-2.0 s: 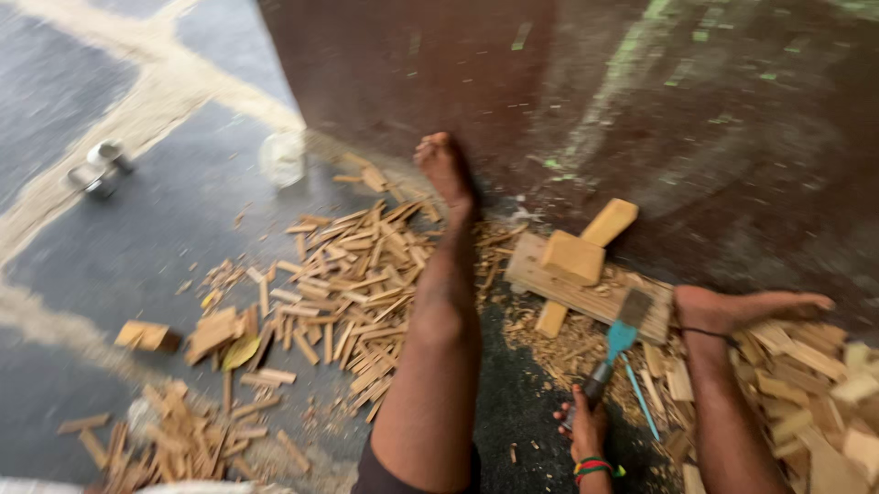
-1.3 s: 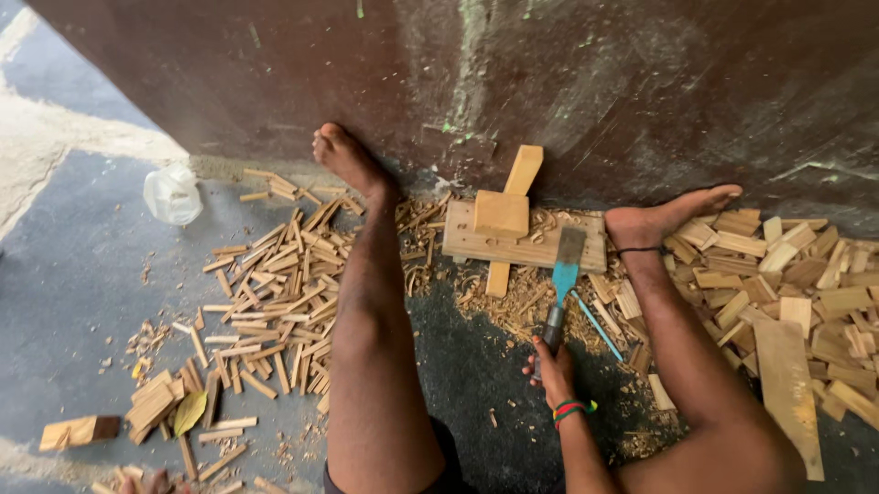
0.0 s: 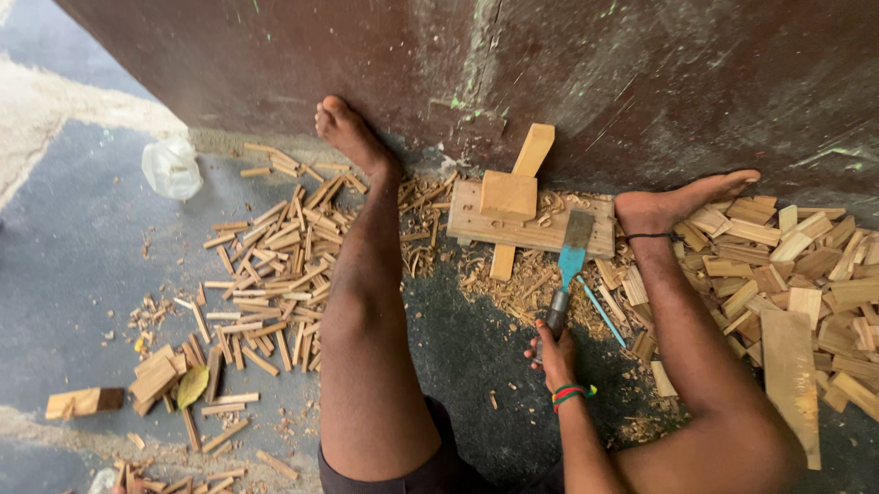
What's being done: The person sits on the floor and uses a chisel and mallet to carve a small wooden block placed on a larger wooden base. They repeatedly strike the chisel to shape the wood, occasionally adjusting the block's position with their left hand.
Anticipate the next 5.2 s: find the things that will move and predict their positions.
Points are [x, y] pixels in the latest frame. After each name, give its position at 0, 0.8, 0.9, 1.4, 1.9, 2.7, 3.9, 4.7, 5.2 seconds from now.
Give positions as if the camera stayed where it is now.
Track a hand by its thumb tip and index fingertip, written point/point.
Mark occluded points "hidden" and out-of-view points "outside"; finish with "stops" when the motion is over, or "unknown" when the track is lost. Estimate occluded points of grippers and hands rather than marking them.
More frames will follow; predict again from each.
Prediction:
left hand: [324, 102]/[348, 117] [319, 99]/[343, 116] [320, 98]/[345, 118] [322, 143]/[324, 149] outside [247, 399]/[214, 376] [301, 262]/[272, 245] [300, 260]/[283, 242] [298, 230]/[273, 215]

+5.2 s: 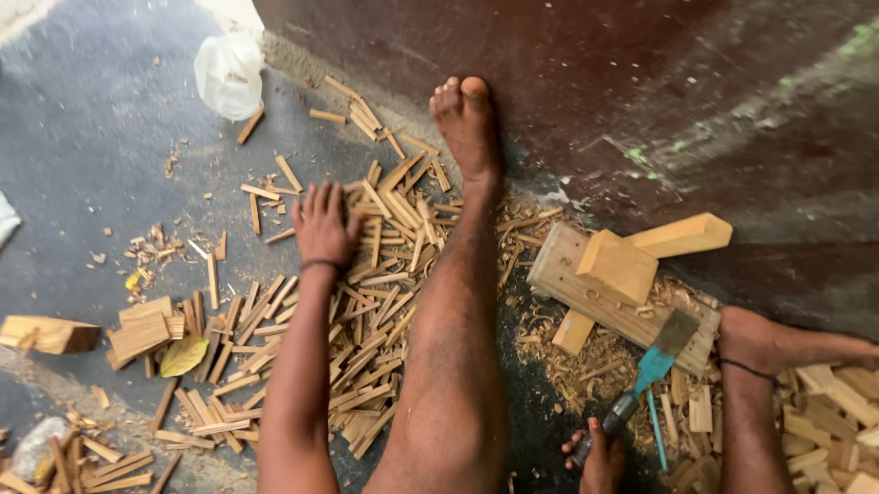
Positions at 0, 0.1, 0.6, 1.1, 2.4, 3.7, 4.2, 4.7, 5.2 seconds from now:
small thin wooden strip: hidden hidden hidden [390, 188] [655, 311] [660, 291] [658, 268] [674, 281] [674, 272]
left hand: [361, 205]/[338, 174] [369, 225]/[346, 194] [363, 262]/[367, 250] [395, 204]/[387, 188] [664, 312]/[638, 301] [658, 288]/[651, 280] [664, 275]/[633, 274] [683, 279]/[657, 272] [682, 275]/[658, 270]
right hand: [590, 416]/[594, 419] [590, 416]/[588, 421] [598, 433]/[589, 439] [606, 425]/[601, 426] [606, 426]/[600, 424] [605, 422]/[602, 422] [602, 421]/[598, 421] [603, 431]/[594, 427] [608, 435]/[606, 430]

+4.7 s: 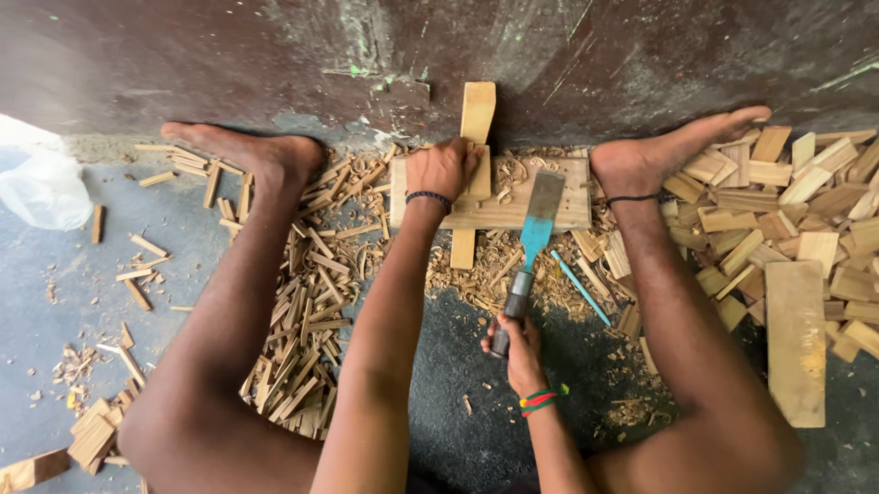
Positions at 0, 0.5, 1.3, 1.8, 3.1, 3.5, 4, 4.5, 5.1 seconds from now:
chisel with blue blade and dark handle: [529, 261] [532, 259] [548, 265] [546, 260] [553, 272] [550, 277] [534, 311] [510, 300] [510, 295]
left hand: [478, 145]/[460, 153] [469, 143]/[455, 151] [467, 195]/[459, 166] [476, 189]/[467, 165] [475, 194]/[461, 165] [483, 207]/[459, 154] [572, 300]/[554, 282] [559, 279]/[534, 280] [553, 273]/[526, 278]
right hand: [503, 314]/[500, 314] [508, 315]/[511, 311] [550, 325]/[554, 299] [547, 318]/[539, 304] [549, 330]/[570, 300] [547, 339]/[568, 308] [550, 366]/[553, 335] [539, 355]/[535, 327] [534, 352]/[534, 324]

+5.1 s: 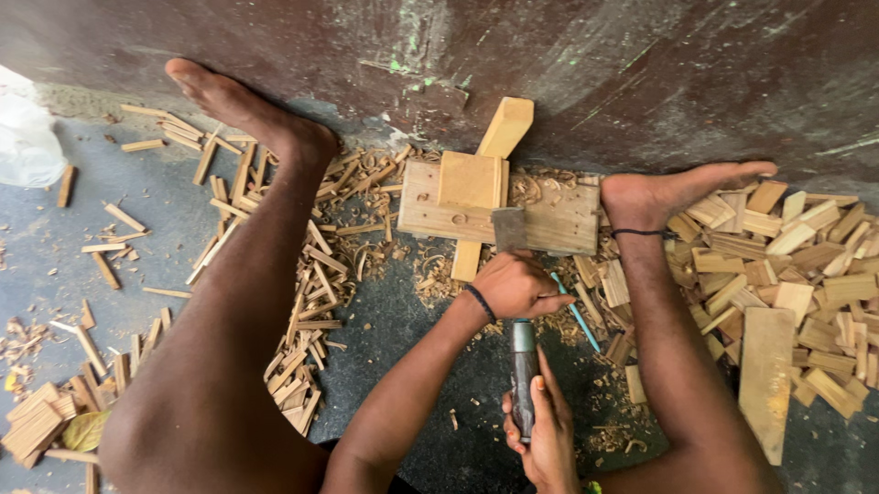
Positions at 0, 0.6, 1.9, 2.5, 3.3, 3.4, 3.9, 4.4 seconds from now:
chisel with blue blade and dark handle: [521, 318] [515, 314] [566, 289] [580, 312] [568, 305] [560, 306] [527, 309] [521, 309]
left hand: [571, 304]/[539, 303] [562, 293]/[536, 294] [620, 286]/[602, 274] [524, 221]/[516, 176] [505, 219]/[488, 175] [517, 224]/[493, 178] [579, 301]/[548, 290] [568, 291]/[548, 286]
right hand: [538, 379]/[538, 349] [525, 372]/[528, 343] [577, 354]/[558, 336] [579, 370]/[580, 341] [567, 364]/[571, 335] [563, 366]/[567, 337] [539, 374]/[542, 341] [536, 370]/[537, 337]

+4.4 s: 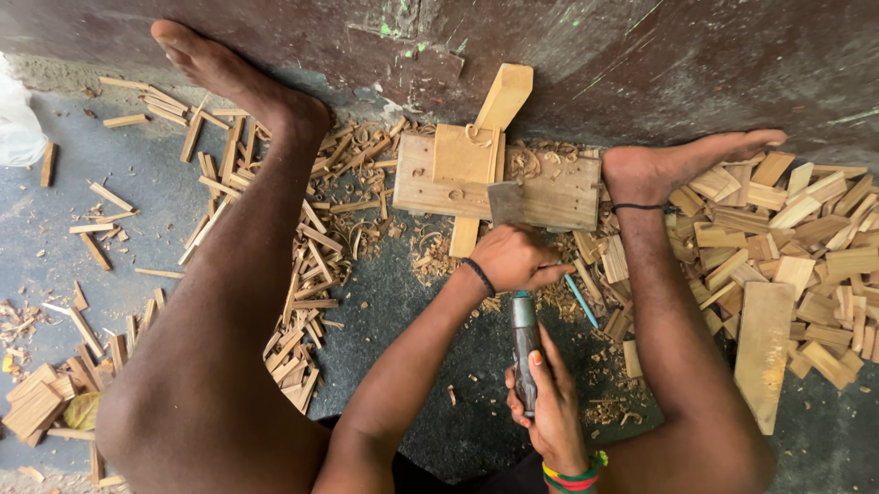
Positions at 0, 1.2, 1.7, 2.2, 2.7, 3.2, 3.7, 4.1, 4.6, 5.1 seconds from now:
chisel with blue blade and dark handle: [521, 291] [511, 257] [511, 227] [559, 282] [509, 262] [512, 235] [523, 228] [554, 287] stops
left hand: [569, 273]/[549, 268] [558, 242]/[552, 237] [564, 213]/[542, 210] [530, 217]/[526, 211] [562, 260]/[537, 246] [558, 218]/[526, 218] [560, 211]/[540, 206] [485, 199]/[481, 169] [493, 191]/[486, 164] [487, 187]/[473, 162]
right hand: [536, 352]/[536, 319] [513, 312]/[519, 284] [523, 282]/[511, 263] [564, 335]/[561, 310] [525, 319]/[520, 291] [522, 288]/[516, 268] [542, 282]/[523, 273] [555, 340]/[547, 323] [553, 332]/[550, 311] [556, 335]/[552, 311]

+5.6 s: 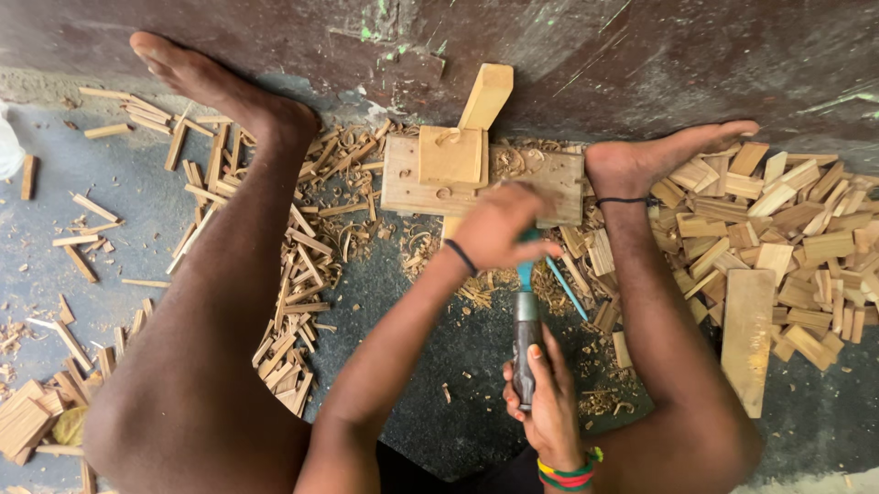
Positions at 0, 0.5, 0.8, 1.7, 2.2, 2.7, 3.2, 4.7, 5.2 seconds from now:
chisel with blue blade and dark handle: [526, 285] [502, 281] [499, 267] [494, 233] [545, 265] [555, 280] [520, 285] [492, 262] [505, 243]
small thin wooden strip: [479, 156] [479, 156] [479, 156] [478, 154] [477, 152] [473, 151] [462, 153] stops
left hand: [558, 254]/[550, 211] [555, 267]/[534, 262] [547, 241]/[524, 241] [545, 210]/[526, 209] [480, 191]/[475, 162] [472, 183]/[460, 162] [570, 277]/[567, 242] [534, 240]/[515, 238] [553, 214]/[537, 214]
right hand: [535, 349]/[535, 319] [519, 343]/[518, 313] [512, 322]/[510, 298] [503, 282]/[491, 273] [541, 318]/[539, 299] [553, 336]/[553, 320] [535, 347]/[522, 327] [489, 313]/[482, 315] [515, 296]/[499, 297]

